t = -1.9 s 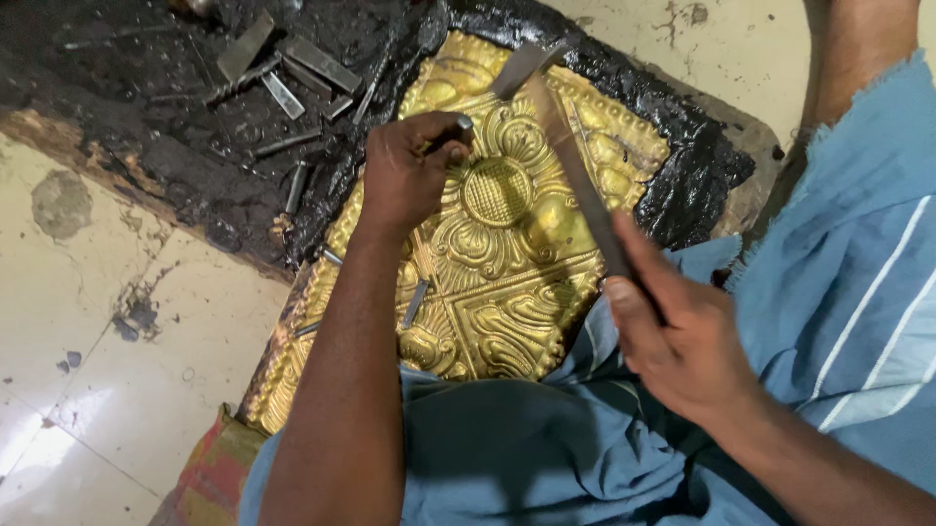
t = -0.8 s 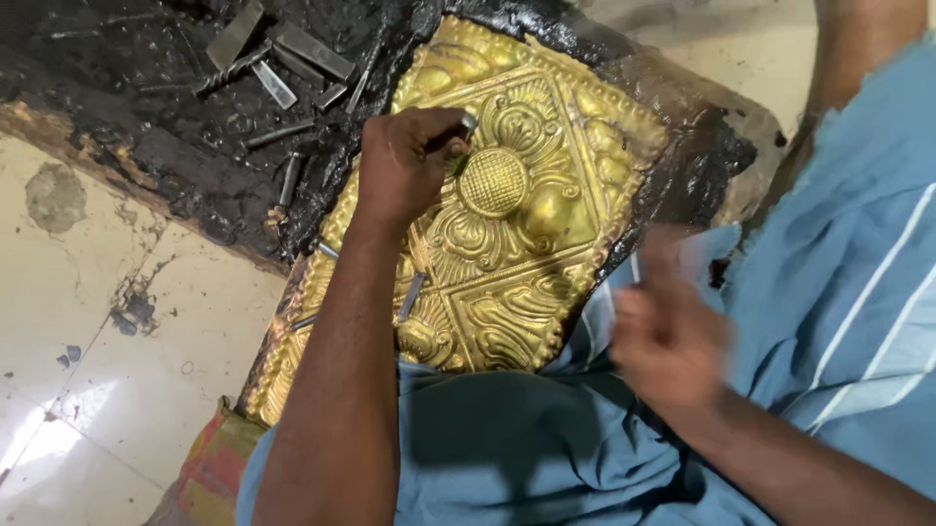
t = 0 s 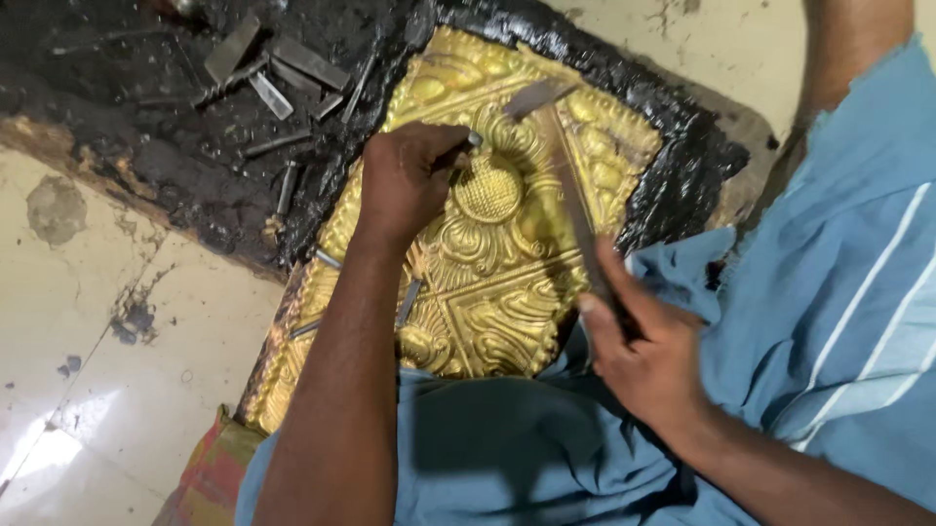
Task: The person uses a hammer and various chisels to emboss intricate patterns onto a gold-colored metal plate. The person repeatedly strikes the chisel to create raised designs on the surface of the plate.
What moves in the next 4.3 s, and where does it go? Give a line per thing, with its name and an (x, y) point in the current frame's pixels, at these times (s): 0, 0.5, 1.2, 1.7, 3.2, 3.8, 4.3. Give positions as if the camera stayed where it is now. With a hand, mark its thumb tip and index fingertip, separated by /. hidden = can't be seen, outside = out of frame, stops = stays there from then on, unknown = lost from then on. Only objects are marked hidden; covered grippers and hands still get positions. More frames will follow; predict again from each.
wooden-handled chasing hammer: (573, 202) (550, 222) (586, 205) (560, 222) (565, 195) (571, 218) (648, 185)
dark steel chisel: (458, 149) (460, 152) (467, 157) (469, 165) (445, 146) (452, 153) (458, 150)
left hand: (461, 139)/(475, 129) (457, 153)/(476, 127) (475, 158)/(476, 132) (472, 161)/(472, 150) (446, 143)/(464, 125) (461, 151)/(467, 135) (454, 163)/(465, 157)
right hand: (595, 310)/(619, 246) (592, 318)/(619, 260) (610, 295)/(639, 238) (589, 304)/(609, 247) (597, 289)/(608, 227) (593, 302)/(603, 256) (618, 310)/(656, 262)

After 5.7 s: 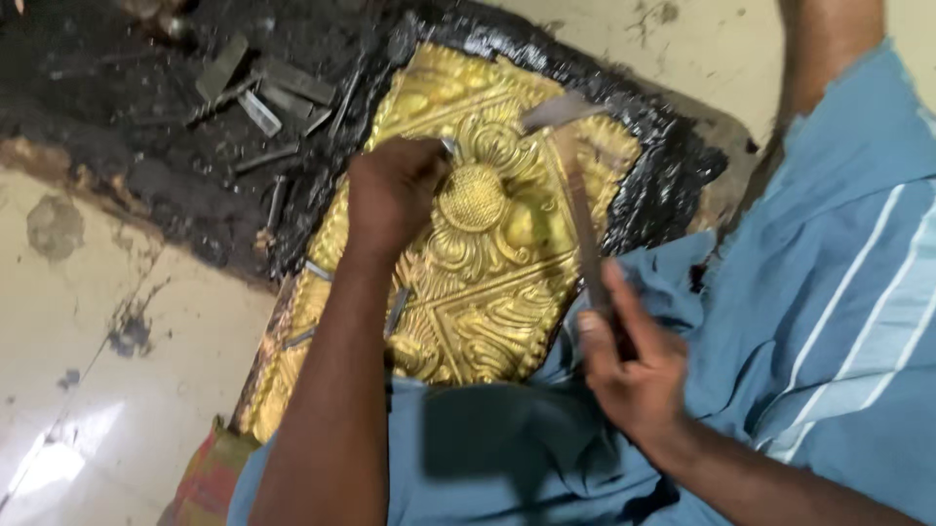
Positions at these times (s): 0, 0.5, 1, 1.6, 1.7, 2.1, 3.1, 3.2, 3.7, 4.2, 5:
wooden-handled chasing hammer: (582, 216) (575, 198) (529, 200) (704, 173) (533, 221) (539, 224) (530, 234) (565, 211) (558, 228) (583, 218) (535, 213)
dark steel chisel: (439, 156) (425, 143) (432, 149) (433, 145) (438, 153) (440, 160) (450, 162) (450, 164) (461, 173) (357, 118) (437, 150)
left hand: (440, 154)/(447, 154) (441, 151)/(450, 143) (442, 154)/(449, 150) (435, 150)/(446, 144) (447, 149)/(451, 151) (451, 159)/(456, 150) (449, 160)/(459, 145) (457, 164)/(458, 150) (463, 154)/(470, 149) (385, 127)/(390, 111) (439, 152)/(453, 144)
right hand: (594, 312)/(619, 258) (589, 303)/(606, 243) (575, 302)/(576, 241) (662, 289)/(700, 226) (592, 310)/(601, 259) (570, 307)/(578, 246) (562, 327)/(573, 273) (575, 312)/(590, 257) (578, 306)/(592, 252) (590, 318)/(608, 263) (576, 315)/(592, 256)

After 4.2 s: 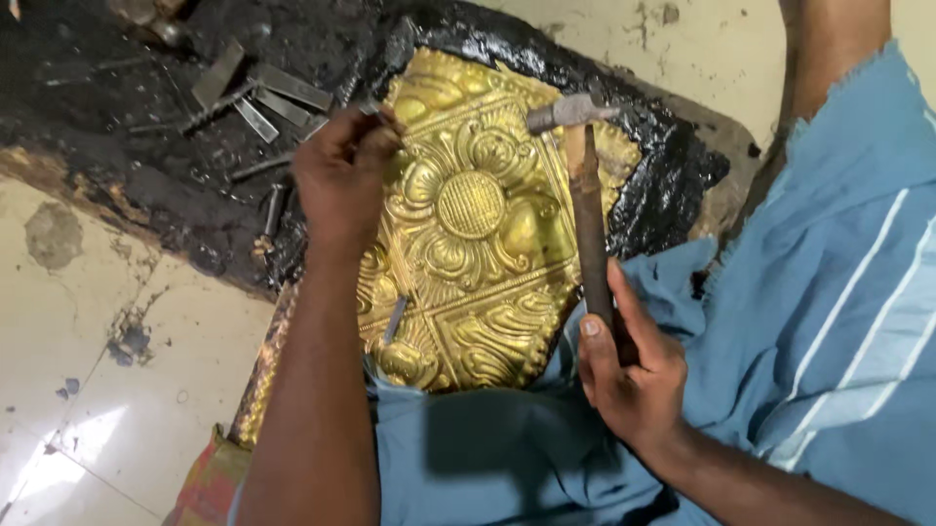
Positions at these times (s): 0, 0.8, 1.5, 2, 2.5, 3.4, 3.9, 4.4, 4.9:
wooden-handled chasing hammer: (589, 222) (540, 217) (524, 231) (669, 192) (572, 224) (533, 254) (571, 244) (674, 283) (662, 284)
dark steel chisel: (363, 120) (443, 152) (440, 162) (451, 154) (457, 174) (455, 186) (428, 177) (120, 191) (206, 197)
left hand: (390, 129)/(396, 113) (445, 154)/(458, 146) (455, 152)/(461, 147) (449, 165)/(454, 169) (462, 160)/(470, 144) (441, 199)/(455, 199) (428, 179)/(435, 166) (109, 185)/(104, 183) (195, 193)/(183, 191)
right hand: (595, 322)/(614, 267) (582, 320)/(598, 261) (563, 326)/(567, 271) (625, 319)/(666, 266) (590, 313)/(608, 262) (570, 347)/(581, 299) (588, 327)/(600, 271) (722, 352)/(716, 303) (657, 335)/(634, 293)

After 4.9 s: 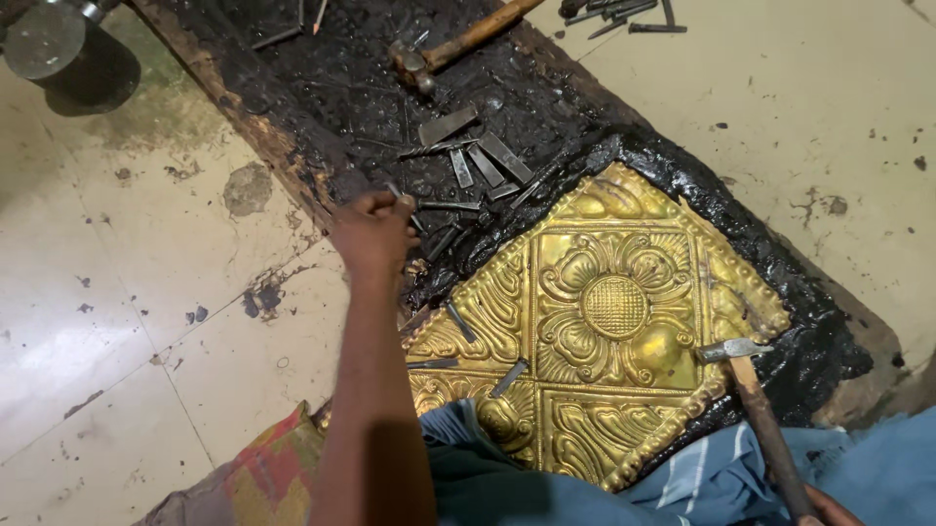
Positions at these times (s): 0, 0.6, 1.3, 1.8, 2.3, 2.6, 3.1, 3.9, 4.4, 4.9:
wooden-handled chasing hammer: (766, 431) (761, 430) (757, 421) (753, 431) (772, 413) (729, 346) (719, 312) (732, 315) (680, 312) (749, 322)
dark steel chisel: (405, 207) (498, 175) stops
slim round steel punch: (450, 206) (450, 206) (444, 213) (437, 228) (543, 218) (570, 239) (581, 250) (566, 246) (569, 253) (565, 244)
left hand: (408, 203)/(396, 198) (435, 201)/(440, 199) (425, 211)/(424, 209) (416, 217)/(419, 212) (559, 238)/(562, 224) (582, 249)/(590, 233) (571, 255)/(594, 236) (571, 252)/(579, 236) stops
right hand: (751, 477)/(730, 429) (746, 465)/(735, 422) (795, 503)/(776, 463) (793, 502)/(765, 465) (774, 519)/(783, 450) (743, 450)/(764, 389) (728, 413)/(750, 355) (758, 421)/(775, 363) (724, 411)/(739, 352) (752, 416)/(774, 362)

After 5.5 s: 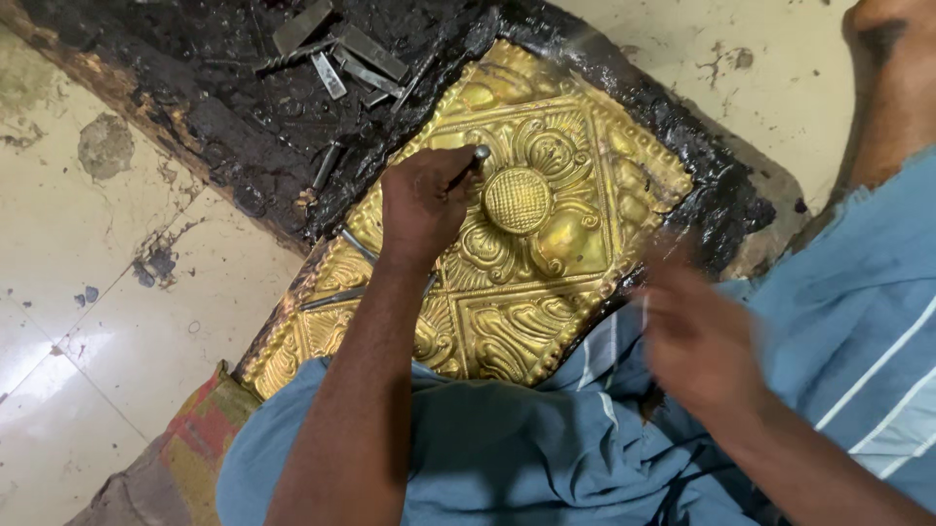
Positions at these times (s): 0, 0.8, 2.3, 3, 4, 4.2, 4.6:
wooden-handled chasing hammer: (636, 197) (643, 210) (655, 307) (687, 301) (673, 302) stops
dark steel chisel: (370, 76) (370, 76) (370, 76) (370, 76) (370, 76) (370, 76) (353, 67)
slim round steel punch: (468, 165) (474, 153) (312, 104) (303, 101) stops
left hand: (468, 174)/(476, 152) (468, 157)/(488, 140) (326, 112)/(325, 101) (261, 131)/(253, 116) (335, 137)/(317, 121) (370, 91)/(328, 91) (388, 78)/(337, 31)
right hand: (624, 289)/(636, 215) (668, 316)/(695, 259) (687, 394)/(684, 343) (713, 387)/(709, 337) (701, 384)/(700, 339) stops

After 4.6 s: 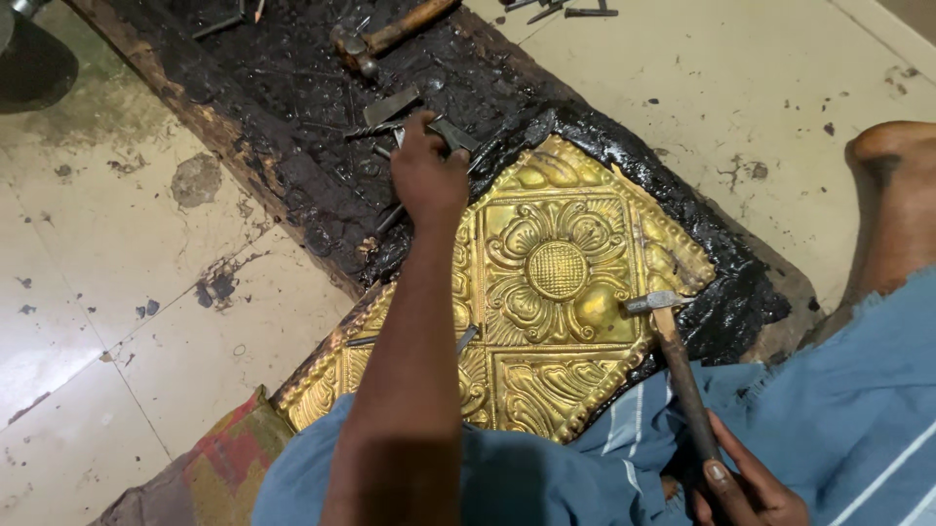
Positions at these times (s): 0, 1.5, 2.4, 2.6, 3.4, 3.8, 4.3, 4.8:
wooden-handled chasing hammer: (684, 383) (610, 259) (675, 238) (832, 256) (723, 230) (749, 224) (586, 271) (634, 257)
dark steel chisel: (437, 143) (513, 226) (507, 228) (509, 232) (511, 229) (511, 228) (503, 228) (496, 211)
left hand: (463, 155)/(431, 115) (502, 241)/(519, 215) (502, 234)/(517, 210) (504, 233)/(516, 219) (503, 235)/(516, 218) (504, 233)/(518, 218) (504, 228)/(514, 218) (499, 215)/(502, 202)
right hand: (710, 470)/(711, 419) (658, 351)/(658, 292) (707, 356)/(723, 299) (742, 347)/(765, 297) (700, 350)/(726, 293) (706, 357)/(733, 300) (666, 354)/(676, 302) (658, 362)/(675, 304)

